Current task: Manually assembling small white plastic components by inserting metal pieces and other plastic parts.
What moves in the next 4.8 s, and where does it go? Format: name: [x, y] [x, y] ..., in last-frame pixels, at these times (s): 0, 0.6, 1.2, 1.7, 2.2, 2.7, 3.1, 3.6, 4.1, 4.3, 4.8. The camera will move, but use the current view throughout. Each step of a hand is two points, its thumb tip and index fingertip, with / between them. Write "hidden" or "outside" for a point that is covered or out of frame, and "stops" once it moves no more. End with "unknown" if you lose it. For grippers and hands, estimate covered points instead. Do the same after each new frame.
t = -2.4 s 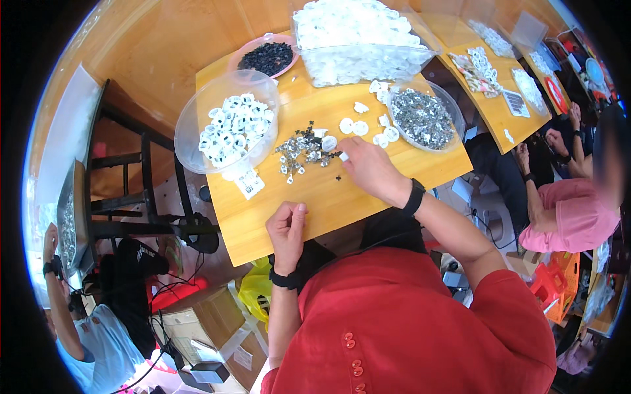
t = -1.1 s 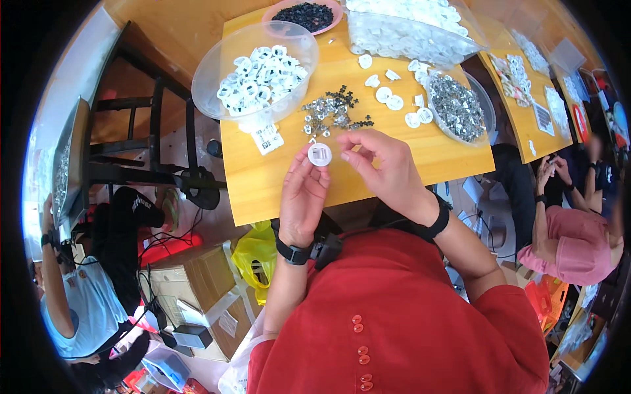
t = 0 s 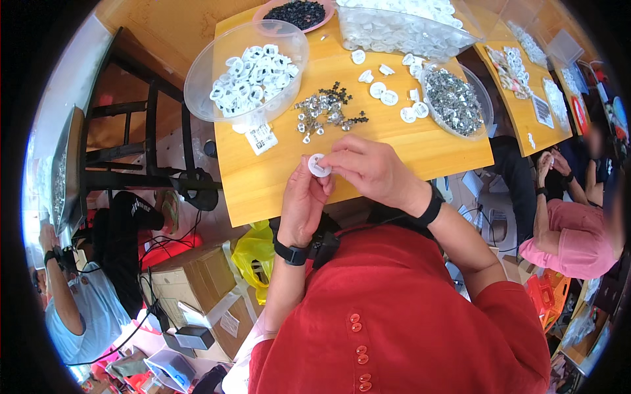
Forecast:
round white plastic cap: [319, 165] [310, 161] [294, 165] [317, 169] [317, 171] [322, 173] stops
small silver metal piece: hidden hidden hidden [312, 153] [312, 157] [325, 154] [325, 154] [326, 158] stops
left hand: [301, 158]/[319, 165] [293, 164]/[302, 156] [277, 165]/[286, 152] [301, 159]/[312, 156] [303, 158]/[313, 156] [316, 161]/[319, 155] [322, 162]/[324, 158] [321, 162]/[320, 158] [309, 161]/[313, 157] [317, 161]/[317, 158] [317, 160]/[318, 160]
right hand: [337, 171]/[329, 164] [334, 165]/[333, 160] [312, 138]/[312, 136] [317, 151]/[311, 153] [322, 154]/[318, 150] [332, 151]/[325, 156] [333, 150]/[326, 154] [330, 153]/[335, 163] [331, 157]/[327, 154] [331, 157]/[331, 157] [334, 158]/[337, 155]

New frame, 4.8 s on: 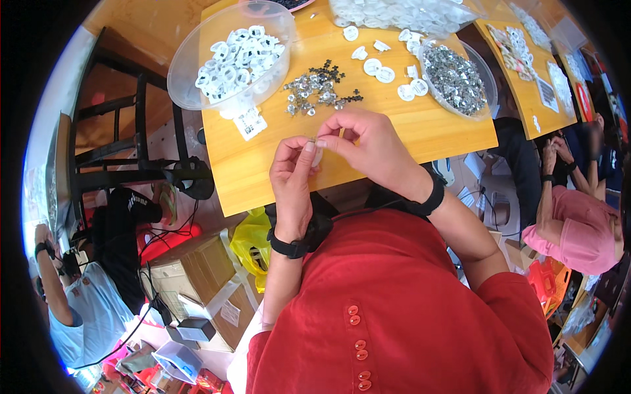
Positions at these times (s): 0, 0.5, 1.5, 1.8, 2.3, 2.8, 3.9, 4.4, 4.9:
round white plastic cap: [317, 155] [307, 146] [312, 149] [313, 149] [310, 141] [306, 141] [319, 142] [323, 146] [331, 141]
small silver metal piece: [314, 141] [321, 139] [317, 147] [316, 149] [313, 143] hidden [320, 143] [324, 147] [332, 141]
left hand: [308, 143]/[310, 142] [287, 142]/[304, 131] [294, 145]/[306, 141] [293, 144]/[307, 141] [305, 142]/[309, 131] [305, 142]/[308, 127] [311, 148]/[315, 131] [312, 143]/[318, 130] [315, 132]/[326, 125]
right hand: [326, 140]/[329, 137] [333, 142]/[338, 138] [331, 157]/[322, 151] [329, 149]/[326, 135] [321, 138]/[320, 138] [323, 140]/[324, 139] [358, 98]/[358, 98] [362, 89]/[368, 89] [333, 123]/[331, 118]

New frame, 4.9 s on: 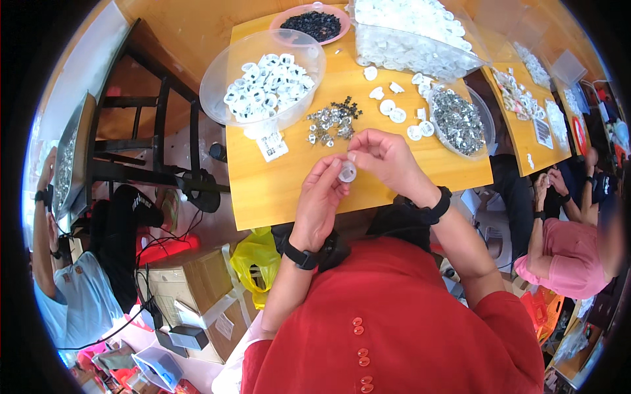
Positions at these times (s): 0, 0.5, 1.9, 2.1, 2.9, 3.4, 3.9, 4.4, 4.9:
round white plastic cap: [346, 171] [341, 183] [340, 196] [342, 194] [339, 171] [333, 169] [337, 180] [326, 132] hidden
small black plastic piece: hidden [337, 166] [341, 180] [343, 178] [338, 172] hidden hidden hidden hidden
left hand: [333, 162]/[343, 157] [332, 168]/[340, 167] [334, 179]/[339, 181] [335, 176]/[340, 179] [330, 175]/[334, 161] [334, 180]/[328, 165] [339, 187]/[338, 175] [320, 137]/[318, 124] [343, 168]/[349, 159]
right hand: [351, 156]/[349, 151] [346, 166]/[343, 164] [352, 183]/[352, 178] [352, 181]/[351, 174] [349, 173]/[352, 169] [344, 173]/[348, 172] [345, 180]/[346, 180] [374, 171]/[372, 167] [400, 113]/[405, 109]

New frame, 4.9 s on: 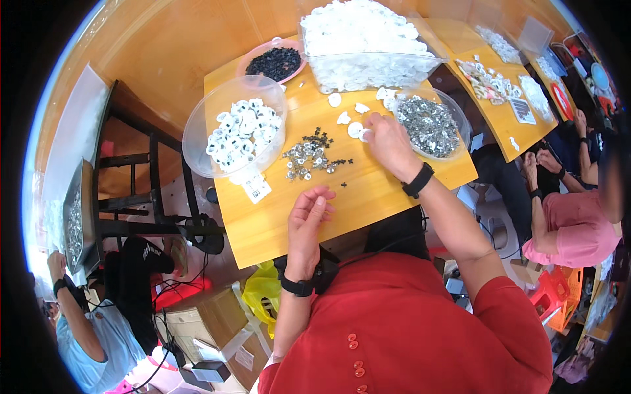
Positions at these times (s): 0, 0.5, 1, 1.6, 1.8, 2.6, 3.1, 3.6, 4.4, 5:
round white plastic cap: [365, 135] [331, 183] [306, 201] [305, 201] [306, 201] [313, 198] [313, 197] [312, 203] [304, 209] [335, 218]
small silver metal piece: hidden hidden hidden hidden hidden hidden [305, 190] [312, 192] [363, 209] [333, 199]
left hand: [320, 197]/[325, 187] [320, 196]/[322, 181] [298, 204]/[300, 195] [296, 204]/[298, 189] [297, 205]/[299, 189] [304, 195]/[309, 185] [302, 195]/[306, 184] [301, 199]/[307, 188] [291, 200]/[300, 199] [332, 204]/[339, 203]
right hand: [368, 131]/[373, 126] [340, 180]/[335, 179] [336, 172]/[337, 169] [329, 153]/[333, 153] [320, 155]/[321, 154] [313, 160]/[313, 160] [322, 190]/[314, 187] [328, 199]/[318, 192] [369, 210]/[369, 204] [343, 192]/[336, 195]

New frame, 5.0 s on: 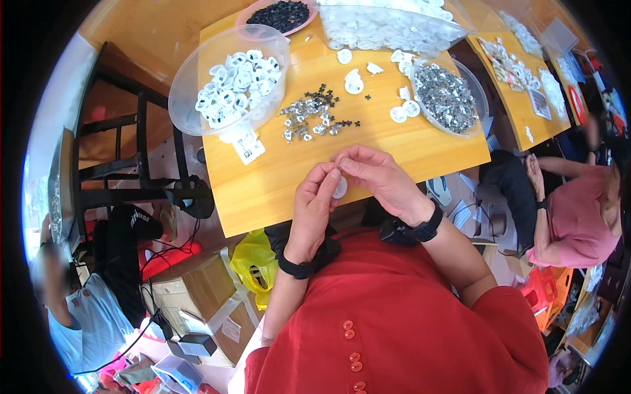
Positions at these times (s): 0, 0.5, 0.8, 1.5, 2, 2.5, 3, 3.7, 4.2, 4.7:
round white plastic cap: [338, 187] [334, 186] [332, 185] [324, 183] [317, 185] [320, 186] [329, 185] [318, 176] stops
small silver metal piece: [336, 165] [328, 161] [331, 162] [318, 171] [308, 177] [316, 178] [325, 166] [331, 163] [321, 176] [320, 173]
left hand: [335, 171]/[343, 170] [320, 169]/[326, 171] [325, 172]/[324, 173] [317, 173]/[319, 170] [300, 181]/[302, 178] [306, 180]/[308, 179] [323, 176]/[325, 174] [301, 170]/[312, 164] [299, 169]/[315, 165] [305, 171]/[318, 166]
right hand: [349, 158]/[341, 161] [339, 169]/[338, 163] [338, 172]/[341, 166] [338, 178]/[343, 173] [338, 177]/[344, 173] [329, 181]/[331, 177] [338, 176]/[341, 173] [344, 170]/[346, 165] [336, 184]/[331, 178] [340, 183]/[331, 180]

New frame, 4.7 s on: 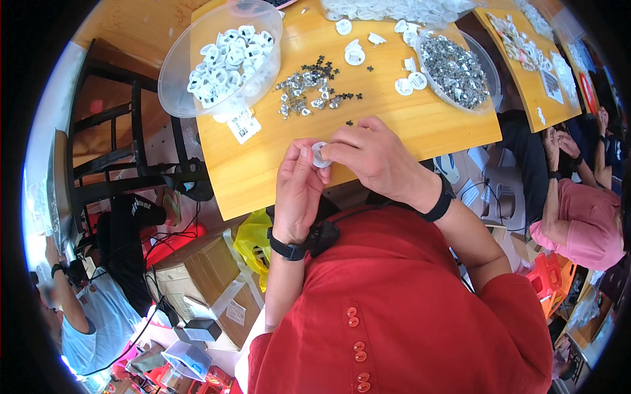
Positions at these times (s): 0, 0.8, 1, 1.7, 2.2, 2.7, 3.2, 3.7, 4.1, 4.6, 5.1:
round white plastic cap: [320, 155] [316, 143] [315, 143] [308, 142] [306, 146] [311, 146] [318, 142] [337, 133] [349, 131] [342, 141] [327, 148]
left hand: [303, 147]/[317, 142] [315, 146]/[315, 132] [313, 146]/[316, 132] [305, 145]/[308, 129] [300, 148]/[305, 130] [304, 152]/[309, 129] [314, 147]/[318, 129] [331, 136]/[338, 119] [345, 134]/[351, 117] [333, 146]/[346, 132] [329, 152]/[333, 132]
right hand: [341, 160]/[332, 157] [325, 140]/[324, 139] [324, 141]/[324, 140] [319, 144]/[322, 141] [318, 149]/[321, 143] [321, 148]/[322, 145] [328, 145]/[328, 142] [344, 136]/[345, 133] [351, 134]/[355, 132] [348, 144]/[346, 137] [336, 151]/[335, 147]

